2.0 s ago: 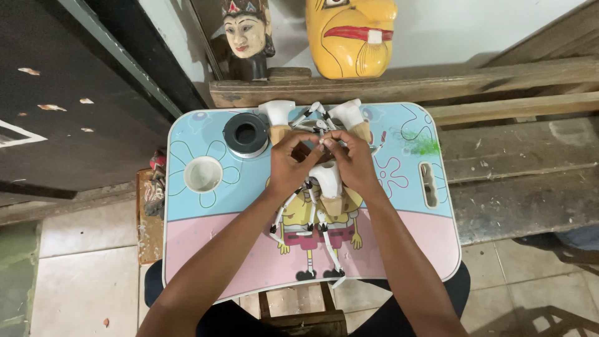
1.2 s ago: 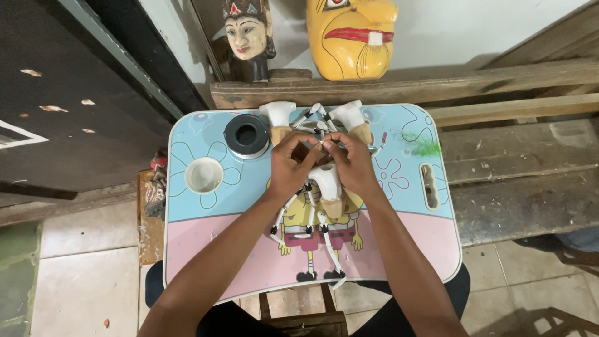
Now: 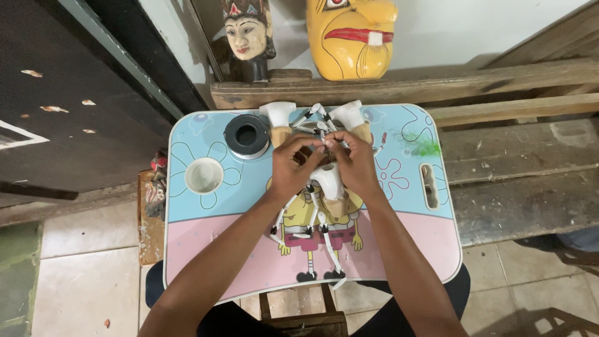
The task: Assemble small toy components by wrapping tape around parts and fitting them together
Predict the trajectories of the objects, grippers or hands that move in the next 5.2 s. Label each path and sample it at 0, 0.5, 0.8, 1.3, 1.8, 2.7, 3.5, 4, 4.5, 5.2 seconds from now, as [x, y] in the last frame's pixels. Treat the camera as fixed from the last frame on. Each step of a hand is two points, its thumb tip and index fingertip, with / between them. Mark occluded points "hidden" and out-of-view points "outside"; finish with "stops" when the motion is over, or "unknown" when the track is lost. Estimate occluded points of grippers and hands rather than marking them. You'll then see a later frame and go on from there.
white and tan wooden puppet torso: [329, 186] [330, 186] [330, 187] [330, 188] [330, 188] [330, 187] [330, 191] [336, 183] [332, 173] [332, 171]
left hand: [322, 146]/[321, 143] [320, 143]/[320, 138] [319, 144]/[320, 142] [322, 150]/[317, 141] [323, 146]/[319, 135] [322, 144]/[324, 138] [301, 138]/[308, 137] [344, 173]/[319, 131] [338, 167]/[323, 125] [338, 165]/[326, 128]
right hand: [329, 140]/[324, 139] [327, 141]/[323, 138] [327, 142]/[323, 141] [329, 139]/[323, 137] [331, 140]/[325, 139] [327, 140]/[322, 139] [323, 144]/[318, 145] [335, 136]/[332, 134] [351, 145]/[347, 127] [355, 152]/[352, 148]

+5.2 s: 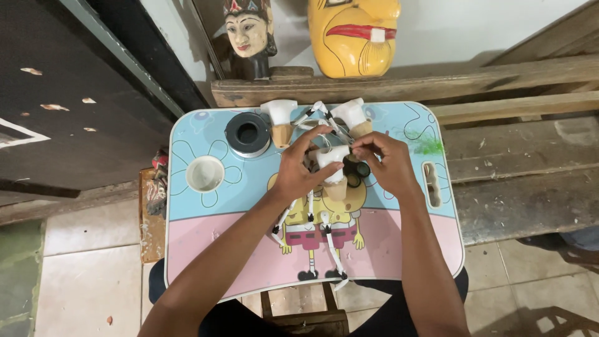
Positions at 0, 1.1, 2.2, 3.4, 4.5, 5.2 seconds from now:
left hand: [340, 163]/[328, 126] [340, 161]/[321, 120] [314, 143]/[322, 145] [315, 143]/[326, 143] [341, 167]/[325, 141] [342, 172]/[326, 148]
right hand: [357, 150]/[353, 146] [375, 131]/[377, 128] [353, 148]/[350, 144] [364, 141]/[366, 139] [368, 150]/[364, 146] [370, 158]/[368, 162]

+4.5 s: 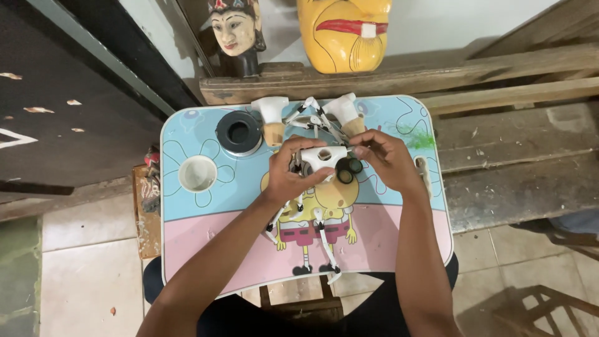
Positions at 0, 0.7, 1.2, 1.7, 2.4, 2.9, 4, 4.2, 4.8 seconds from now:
white and tan wooden puppet torso: [323, 160] [322, 162] [316, 156] [320, 169] [325, 192] [315, 196] stops
left hand: [331, 168]/[315, 143] [332, 173]/[316, 150] [323, 161]/[316, 143] [316, 158]/[316, 150] [337, 164]/[340, 148] [332, 158]/[339, 154] [329, 154]/[336, 152] stops
right hand: [359, 149]/[354, 145] [361, 157]/[359, 161] [362, 160]/[360, 165] [367, 134]/[364, 147] [335, 150]/[339, 152] [352, 140]/[354, 146] [345, 144]/[350, 148] [341, 147]/[347, 147] [313, 241]/[330, 238]

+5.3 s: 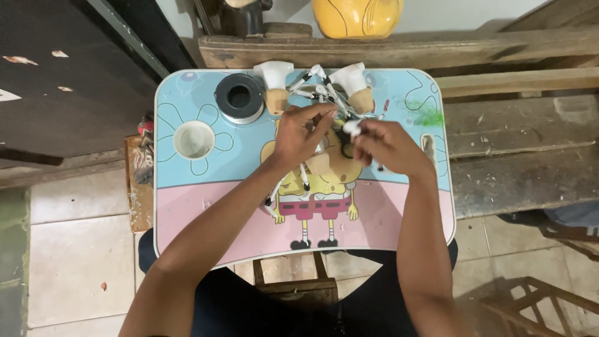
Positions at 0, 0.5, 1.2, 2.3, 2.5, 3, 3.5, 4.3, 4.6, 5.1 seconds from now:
white jointed puppet arm with black bands: [362, 139] [353, 129] [359, 120] [364, 117] [365, 115] [365, 109] [359, 125] [355, 123] [346, 103] [343, 104]
right hand: [358, 140]/[354, 148] [347, 120]/[340, 109] [354, 112]/[348, 107] [344, 118]/[347, 108] [345, 115]/[347, 106] [353, 110]/[355, 100] [359, 111]/[354, 108] [359, 111]/[346, 103] [358, 108]/[347, 97] [355, 108]/[341, 96]

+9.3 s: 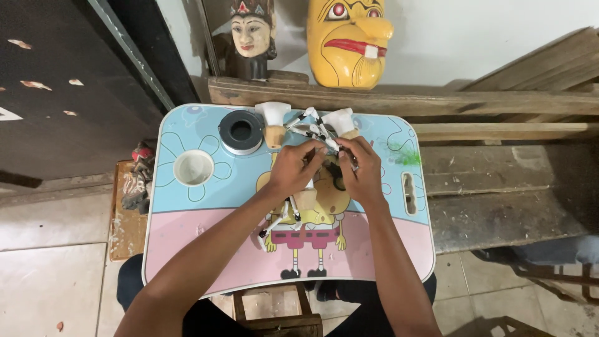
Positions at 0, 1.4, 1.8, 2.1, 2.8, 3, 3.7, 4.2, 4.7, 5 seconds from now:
right hand: [344, 150]/[334, 141] [338, 154]/[334, 146] [338, 155]/[335, 145] [335, 157]/[335, 146] [336, 158]/[336, 146] [333, 160]/[335, 146] [334, 158]/[332, 146] [340, 153]/[339, 143] [339, 154]/[337, 147] [331, 153]/[330, 147]

